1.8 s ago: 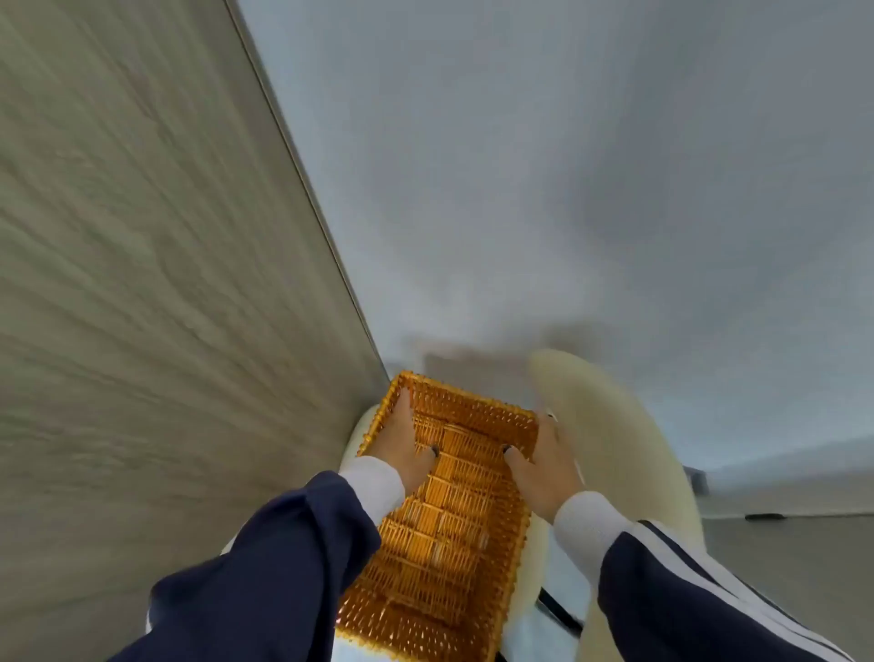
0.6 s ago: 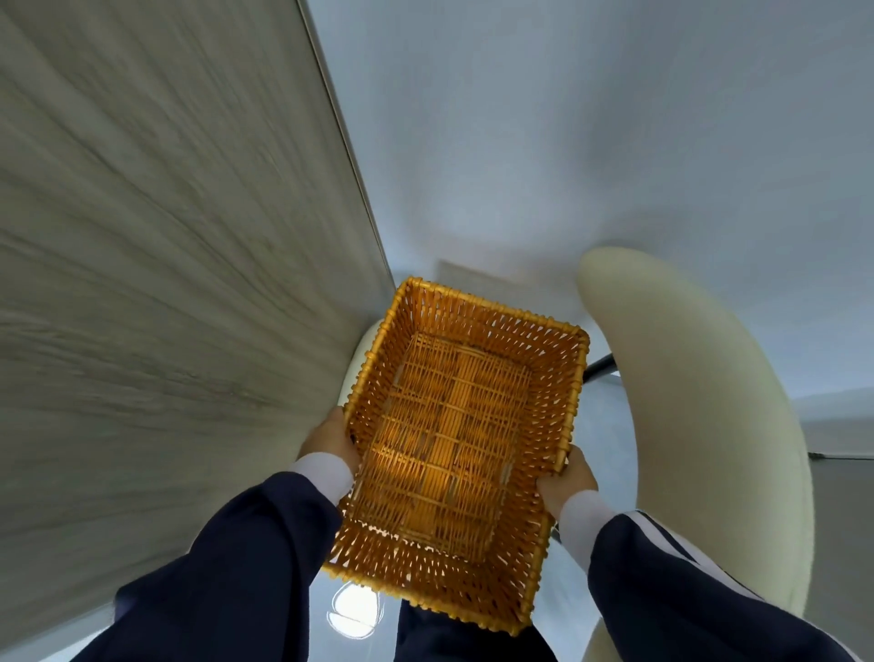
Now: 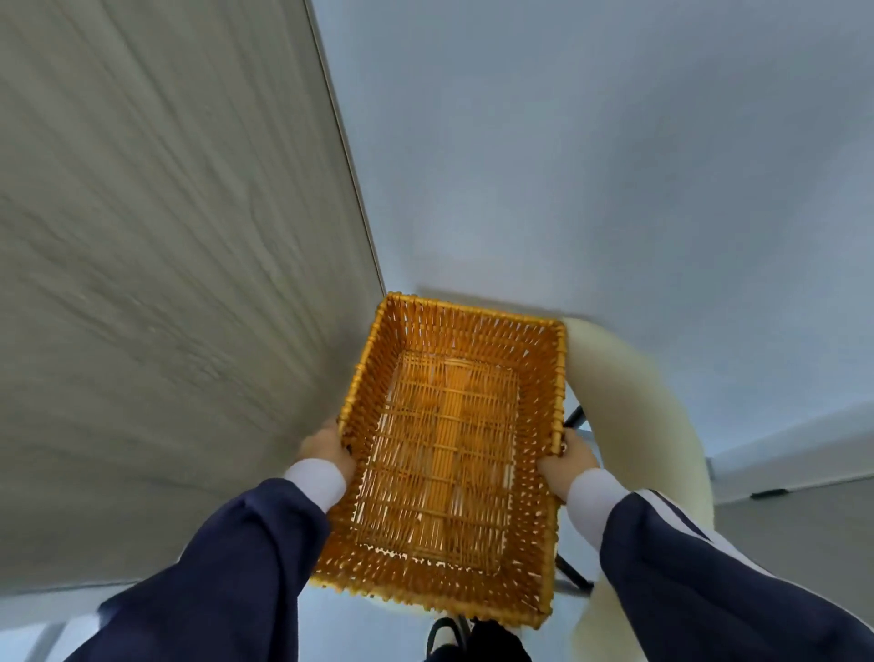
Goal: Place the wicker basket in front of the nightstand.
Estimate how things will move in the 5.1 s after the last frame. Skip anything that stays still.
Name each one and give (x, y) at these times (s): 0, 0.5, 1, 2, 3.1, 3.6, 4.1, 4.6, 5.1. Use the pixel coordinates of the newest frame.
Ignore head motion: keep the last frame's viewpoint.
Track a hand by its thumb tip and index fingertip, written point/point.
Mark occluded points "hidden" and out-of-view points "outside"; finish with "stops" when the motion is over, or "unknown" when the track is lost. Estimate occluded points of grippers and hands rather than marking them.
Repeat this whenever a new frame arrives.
orange wicker basket: (445, 453) (487, 413) (642, 494) outside hidden hidden outside hidden outside
left hand: (338, 444)/(336, 430) (336, 404)/(336, 388) (381, 518)/(368, 491) unknown
right hand: (538, 457)/(539, 437) (627, 422)/(618, 404) (841, 472)/(825, 419) outside unknown

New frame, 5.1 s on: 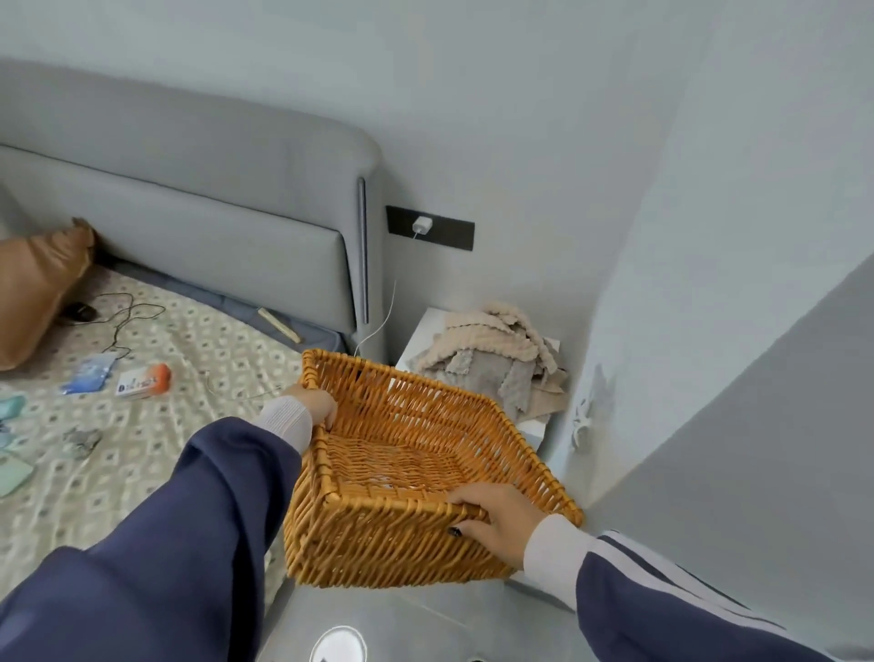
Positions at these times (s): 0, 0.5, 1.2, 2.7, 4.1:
orange wicker basket: (417, 475) (424, 431) (410, 442) (408, 529) (400, 518)
left hand: (325, 424)/(317, 409) (351, 380)/(342, 372) (411, 403)/(411, 409) (402, 510)/(410, 486) (389, 495)/(399, 482)
right hand: (455, 522)/(436, 505) (450, 460)/(437, 448) (427, 439)/(418, 438) (422, 508)/(424, 490) (410, 539)/(415, 527)

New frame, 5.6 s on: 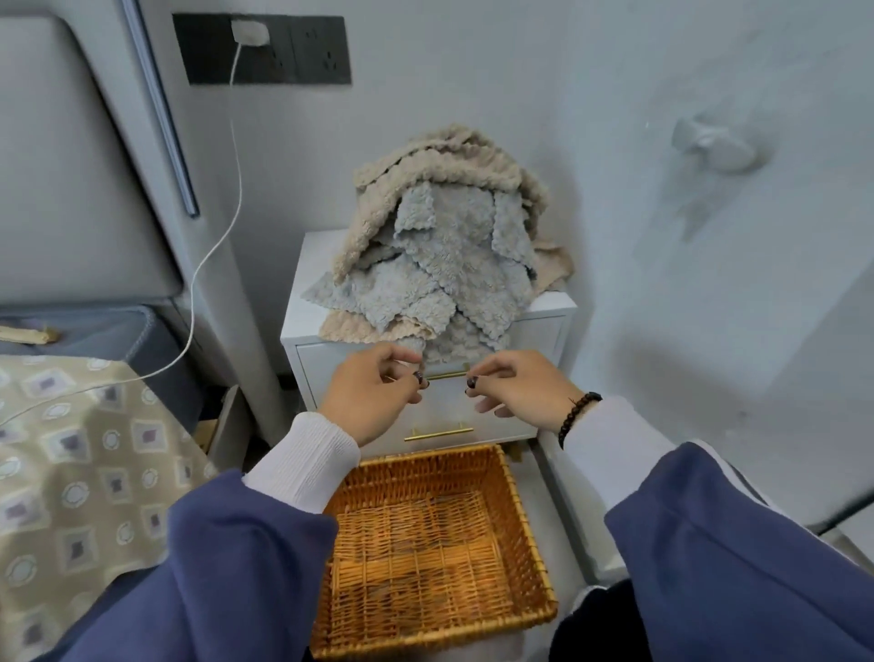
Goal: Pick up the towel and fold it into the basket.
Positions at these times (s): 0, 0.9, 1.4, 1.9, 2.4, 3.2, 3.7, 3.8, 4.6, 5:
beige textured towel: (417, 175) (384, 208) (385, 192) (381, 214) (320, 286) (325, 275) (414, 270) (418, 278) (392, 374) (418, 394)
pile of grey and beige towels: (440, 252) (440, 252) (440, 252) (440, 252) (449, 237) (436, 202) (431, 213) stops
left hand: (411, 375)/(424, 362) (340, 263)/(349, 248) (357, 260)/(366, 246) (325, 209)/(367, 220) (318, 267)/(304, 277) (310, 261)/(301, 262) (381, 232)/(403, 234) (392, 239)/(415, 242) (333, 397)/(360, 355) (333, 357)/(349, 347)
right hand: (471, 381)/(466, 379) (387, 142)/(380, 128) (413, 126)/(414, 137) (380, 152)/(372, 167) (388, 315)/(423, 248) (370, 253)/(405, 218) (423, 230)/(405, 255) (425, 240)/(413, 245) (424, 343)/(425, 350) (508, 301)/(520, 335)

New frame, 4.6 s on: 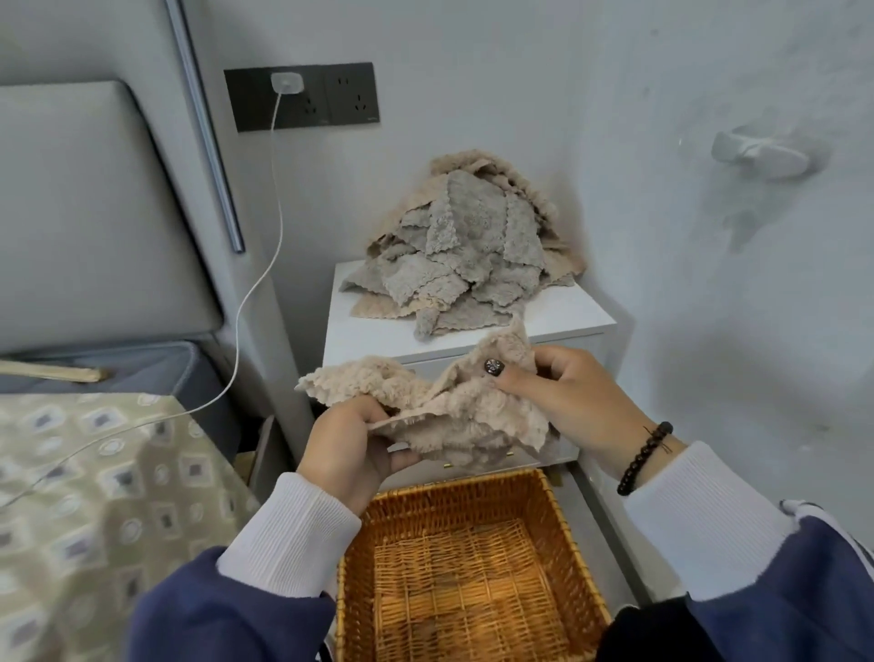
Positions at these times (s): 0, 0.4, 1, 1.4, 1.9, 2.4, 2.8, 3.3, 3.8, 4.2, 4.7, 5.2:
beige textured towel: (440, 403) (468, 421) (462, 468) (471, 458) (449, 423) (446, 409) (465, 369) (464, 370) (465, 352) (450, 385) (446, 385) (466, 363)
left hand: (388, 428)/(412, 384) (384, 387)/(398, 376) (393, 429)/(404, 421) (361, 391)/(366, 377) (354, 390)/(343, 351) (362, 383)/(354, 357) (351, 370)/(344, 344) (349, 372)/(334, 331) (347, 354)/(317, 287) (348, 377)/(337, 318) (334, 362)/(331, 331) (350, 352)/(329, 316)
right hand: (483, 369)/(483, 377) (559, 323)/(575, 357) (525, 430)/(504, 408) (550, 379)/(558, 384) (570, 386)/(565, 365) (555, 376)/(554, 352) (591, 323)/(583, 309) (597, 317)/(594, 294) (587, 306)/(606, 275) (555, 342)/(560, 319) (571, 344)/(559, 318) (604, 320)/(606, 299)

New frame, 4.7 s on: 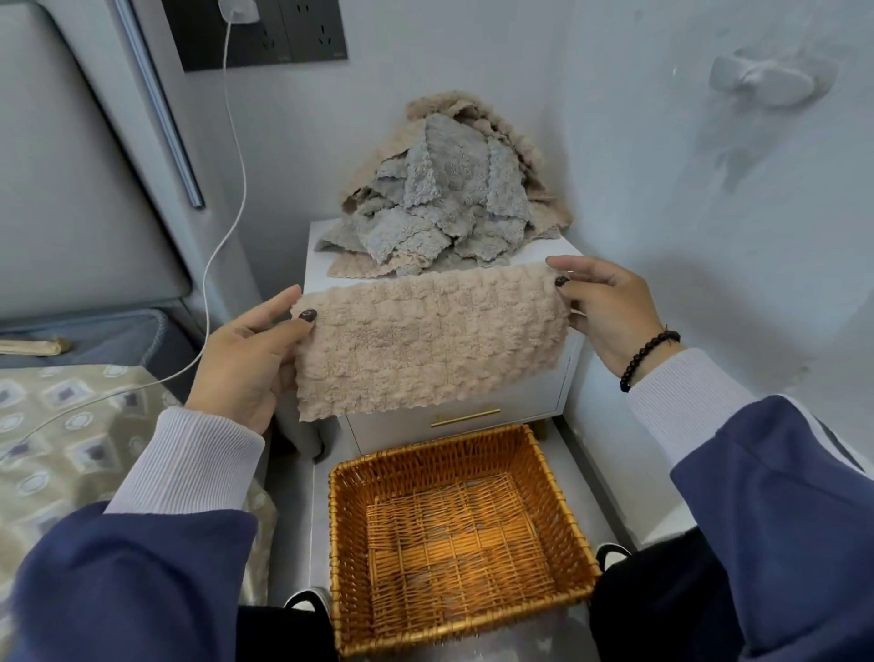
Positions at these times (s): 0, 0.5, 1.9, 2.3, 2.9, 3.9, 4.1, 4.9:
beige textured towel: (429, 341) (449, 317) (436, 335) (437, 386) (477, 434) (452, 446) (476, 451) (439, 419)
left hand: (309, 321)/(304, 288) (325, 309)/(301, 271) (311, 306)/(306, 277) (378, 384)/(348, 337) (401, 315)/(447, 316) (419, 323)/(456, 343) (431, 333)/(468, 346) (427, 361)/(448, 331)
right hand: (558, 294)/(546, 267) (593, 267)/(595, 243) (555, 290)/(562, 255) (502, 331)/(506, 332) (466, 352)/(428, 310) (460, 367)/(468, 356) (459, 354)/(475, 351) (499, 349)/(538, 357)

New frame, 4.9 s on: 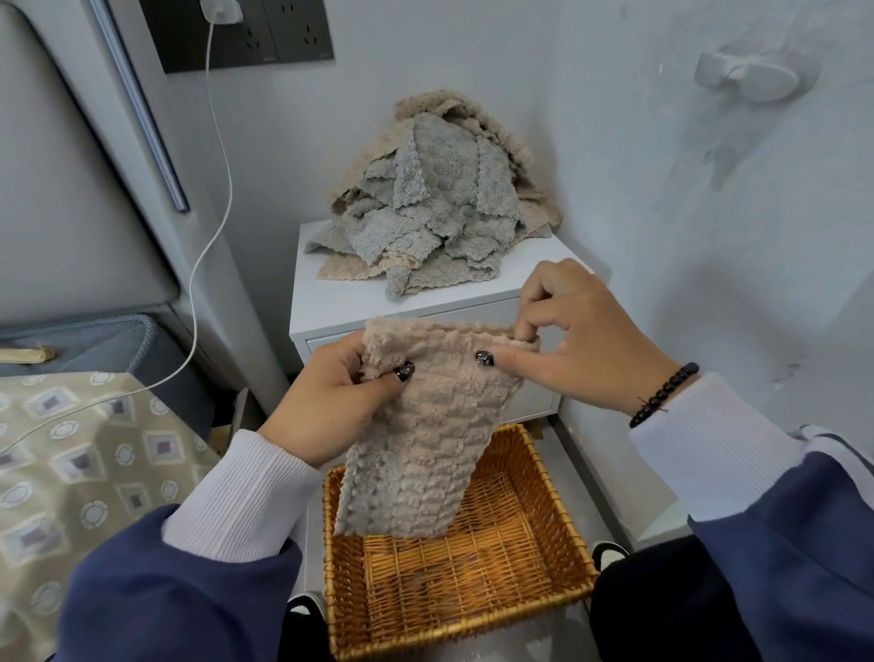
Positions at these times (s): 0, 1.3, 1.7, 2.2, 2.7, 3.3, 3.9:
beige textured towel: (426, 423) (461, 430) (451, 369) (453, 390) (442, 383) (429, 385) (440, 393)
left hand: (414, 365)/(433, 335) (406, 389)/(415, 357) (382, 354)/(399, 349) (387, 349)/(409, 341) (393, 359)/(425, 352) (376, 332)/(404, 334) (399, 345)/(419, 344)
right hand: (486, 351)/(526, 358) (486, 374)/(467, 371) (513, 353)/(487, 344) (502, 332)/(481, 317) (492, 348)/(486, 339) (475, 341)/(450, 353) (481, 363)/(455, 376)

